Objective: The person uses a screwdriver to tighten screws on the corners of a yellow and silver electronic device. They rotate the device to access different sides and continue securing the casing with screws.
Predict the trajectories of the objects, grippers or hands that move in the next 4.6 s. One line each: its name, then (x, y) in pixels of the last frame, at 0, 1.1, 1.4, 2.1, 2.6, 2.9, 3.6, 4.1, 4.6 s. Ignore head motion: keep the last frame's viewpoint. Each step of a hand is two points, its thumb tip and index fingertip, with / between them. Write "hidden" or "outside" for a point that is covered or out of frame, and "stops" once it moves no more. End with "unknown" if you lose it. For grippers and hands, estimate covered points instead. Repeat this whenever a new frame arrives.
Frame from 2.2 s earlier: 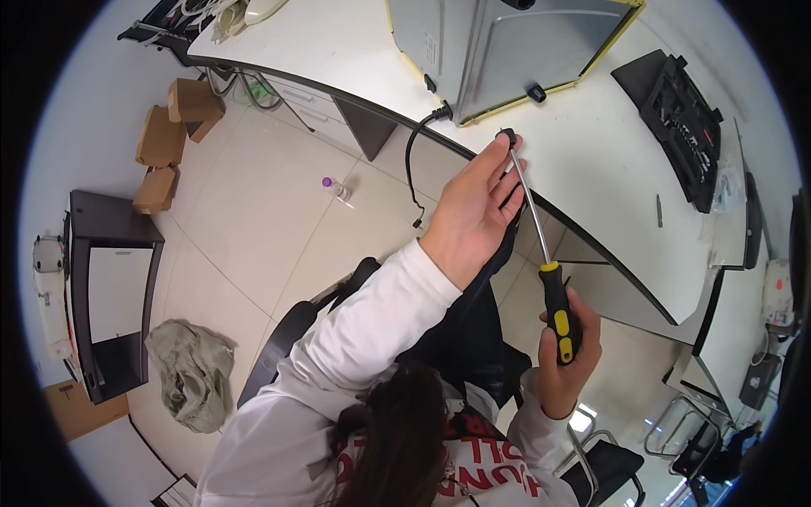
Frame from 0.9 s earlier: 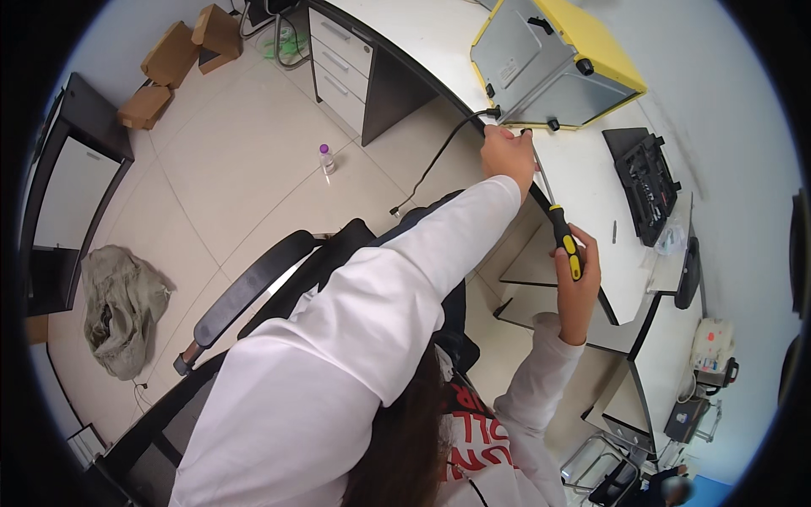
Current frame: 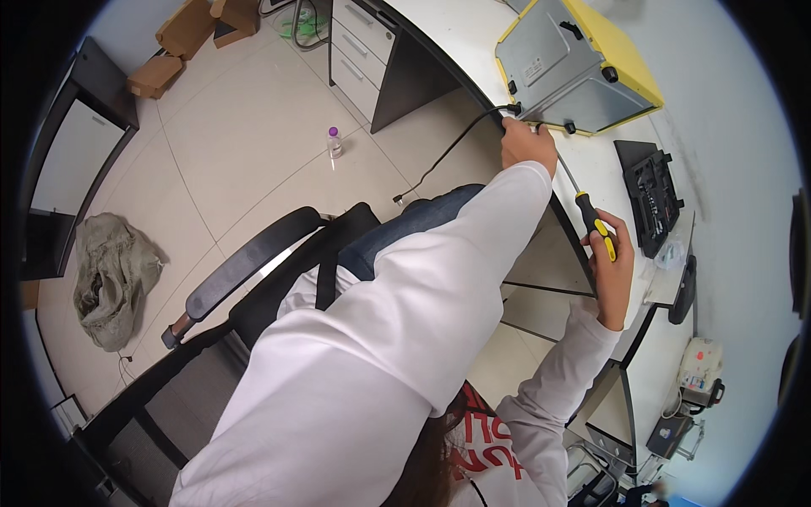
black and yellow screwdriver: (585, 205) (551, 222) (546, 225) (537, 221) (535, 214) (535, 209) (545, 199) stops
black rubber foot: (541, 128) (535, 132) (532, 133) (527, 124) (526, 121) (525, 117) (524, 106) stops
left hand: (541, 128)/(524, 130) (522, 143)/(514, 91) (532, 141)/(520, 69) (526, 131)/(507, 72) (526, 122)/(514, 74) (530, 121)/(518, 70) (530, 113)/(525, 69) (531, 113)/(526, 77) (533, 113)/(524, 78)
right hand: (593, 233)/(595, 214) (546, 253)/(560, 238) (539, 256)/(554, 241) (531, 255)/(550, 237) (525, 255)/(546, 238) (522, 250)/(545, 235) (518, 245)/(554, 225) stops

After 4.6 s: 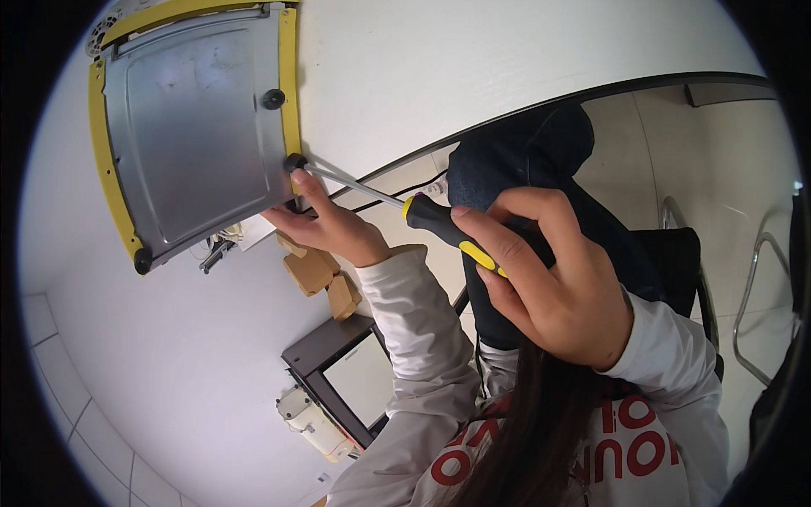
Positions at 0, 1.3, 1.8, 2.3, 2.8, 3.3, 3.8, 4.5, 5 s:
black and yellow screwdriver: (417, 210) (413, 212) (405, 216) (406, 199) (413, 190) (408, 188) (402, 193) (406, 198) (402, 207)
right hand: (496, 262)/(467, 210) (501, 257)/(462, 215) (494, 263)/(452, 218) (499, 259)/(467, 209) (508, 253)/(482, 190) (508, 255)/(494, 189) (505, 245)/(467, 186) (504, 253)/(468, 195) (493, 264)/(465, 209)

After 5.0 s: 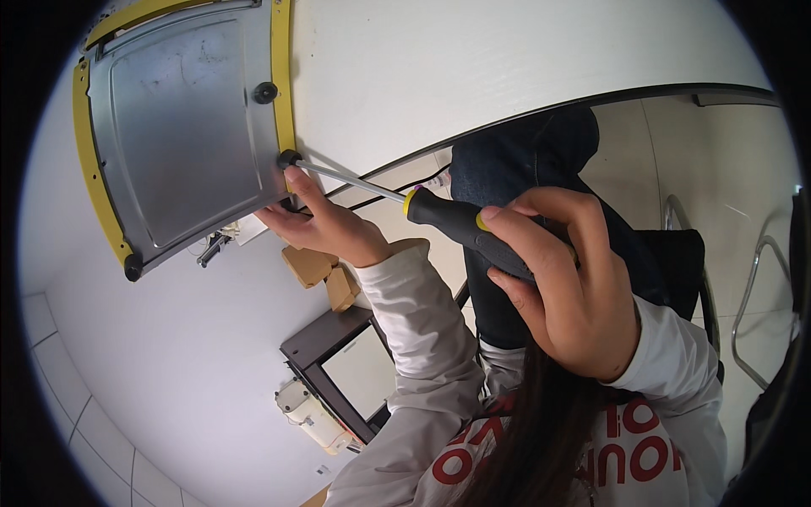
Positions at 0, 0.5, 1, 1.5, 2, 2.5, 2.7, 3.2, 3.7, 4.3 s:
black and yellow screwdriver: (419, 205) (417, 206) (419, 200) (421, 197) (434, 186) (411, 185) (423, 178) (474, 168) (523, 139) (540, 133)
yellow and silver toaster oven: (185, 128) (188, 129) (192, 126) (193, 126) (196, 122) (189, 126) (192, 125) (226, 124) (210, 95) (210, 95)
left hand: (287, 168)/(258, 171) (278, 182)/(255, 178) (276, 189)/(254, 182) (279, 189)/(256, 182) (283, 188)/(259, 181) (279, 188)/(258, 178) (282, 188)/(261, 181) (315, 174)/(281, 180) (340, 148)/(283, 167) unknown
right hand: (511, 266)/(489, 211) (508, 272)/(497, 214) (514, 270)/(507, 212) (525, 260)/(511, 205) (532, 244)/(526, 176) (523, 248)/(514, 176) (535, 248)/(527, 176) (578, 209)/(553, 169) (598, 184)/(604, 118) (594, 194)/(609, 114)

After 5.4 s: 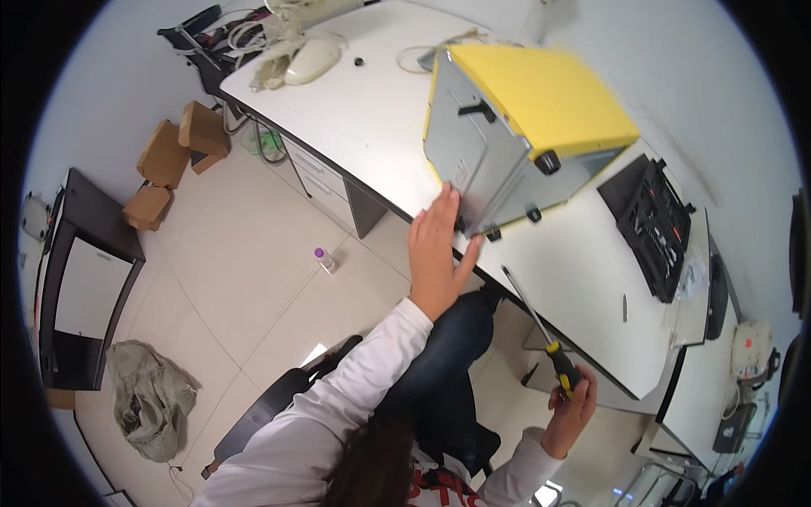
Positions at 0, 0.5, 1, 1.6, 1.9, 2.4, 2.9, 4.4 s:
black and yellow screwdriver: (556, 354) (598, 377) (599, 386) (604, 361) (629, 335) (638, 300) (606, 353) (512, 355)
black rubber foot: (359, 61) (359, 61) (359, 61) (359, 61) (359, 61) (363, 109) (372, 195) (497, 362)
left hand: (475, 241)/(452, 193) (483, 251)/(497, 232) (462, 251)/(465, 213) (343, 98)/(335, 88) (341, 77)/(331, 62) (346, 70)/(343, 64) (369, 196)/(371, 178) (477, 348)/(476, 346)
right hand: (586, 380)/(577, 369) (612, 411)/(602, 395) (605, 420)/(597, 403) (589, 383)/(587, 362) (605, 351)/(610, 329) (616, 314)/(617, 297) (576, 349)/(580, 339) (482, 365)/(512, 347)

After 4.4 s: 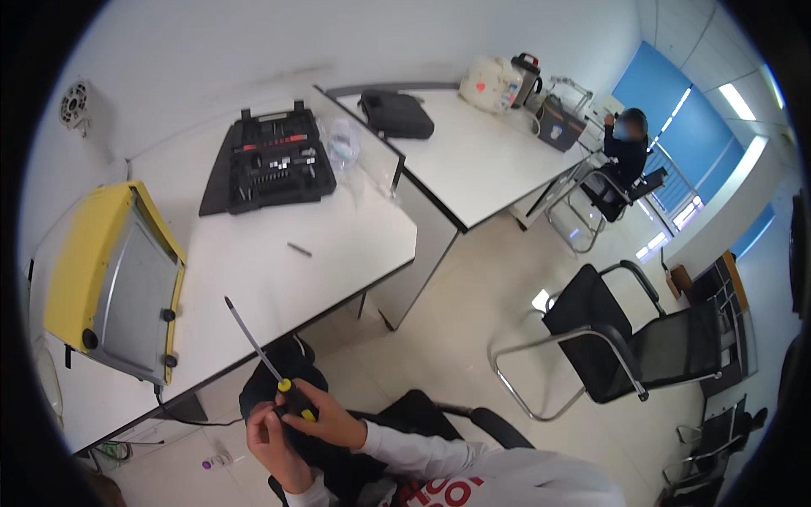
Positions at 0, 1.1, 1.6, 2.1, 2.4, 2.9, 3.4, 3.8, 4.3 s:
black and yellow screwdriver: (286, 388) (580, 365) (584, 367) (568, 366) (510, 323) (432, 328) (349, 364) (360, 366) (350, 373)
black rubber foot: (279, 411) (562, 384) (567, 383) (553, 387) (495, 349) (415, 366) (338, 396) (349, 396) (341, 399)
left hand: (268, 415)/(271, 412) (515, 502)/(518, 495) (509, 503)/(528, 482) outside (532, 476)/(533, 470) (500, 473)/(502, 455) (143, 423)/(94, 415) (123, 335)/(74, 314) (119, 347)/(71, 321)
right hand: (283, 419)/(279, 385) (570, 386)/(565, 375) (574, 387)/(567, 375) (555, 388)/(552, 376) (500, 354)/(489, 337) (424, 367)/(408, 346) (346, 401)/(334, 385) (358, 400)/(348, 385) (350, 402)/(340, 392)

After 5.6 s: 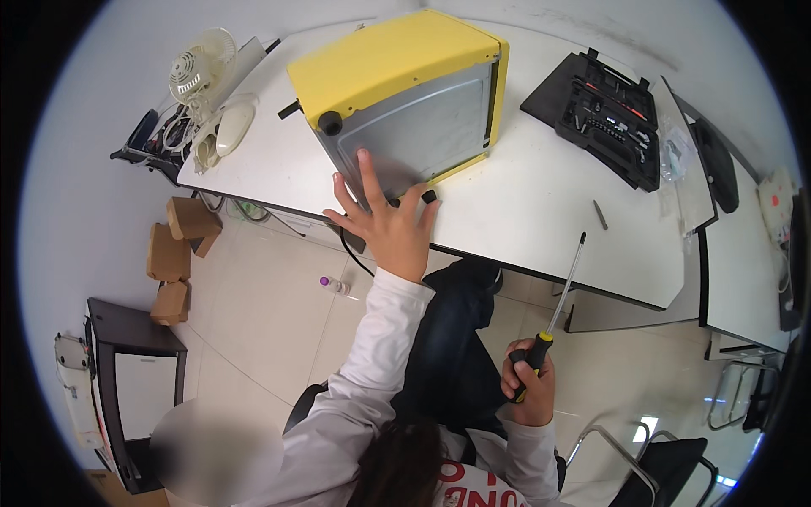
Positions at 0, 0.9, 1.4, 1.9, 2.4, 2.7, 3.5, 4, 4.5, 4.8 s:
black and yellow screwdriver: (542, 342) (541, 340) (536, 337) (536, 337) (535, 336) (537, 336) (539, 337) (543, 338) (552, 340) (560, 342)
black rubber foot: (518, 356) (518, 352) (513, 349) (513, 349) (512, 349) (514, 348) (517, 347) (519, 347) (529, 351) (536, 352)
black rubber foot: (428, 196) (429, 236) (410, 250) (405, 258) (416, 260) (414, 265) (432, 263) (435, 266) (500, 236) (545, 212)
left hand: (434, 207)/(423, 194) (433, 244)/(424, 229) (411, 260)/(403, 249) (407, 268)/(399, 254) (412, 273)/(408, 260) (414, 275)/(408, 260) (429, 273)/(424, 259) (431, 276)/(423, 263) (493, 246)/(494, 229) (539, 218)/(544, 205)
right hand: (517, 364)/(517, 349) (517, 360)/(518, 346) (512, 357)/(514, 343) (513, 356)/(514, 343) (513, 354)/(516, 341) (515, 356)/(516, 342) (517, 355)/(519, 341) (520, 355)/(522, 341) (529, 358)/(531, 344) (537, 359)/(538, 345)

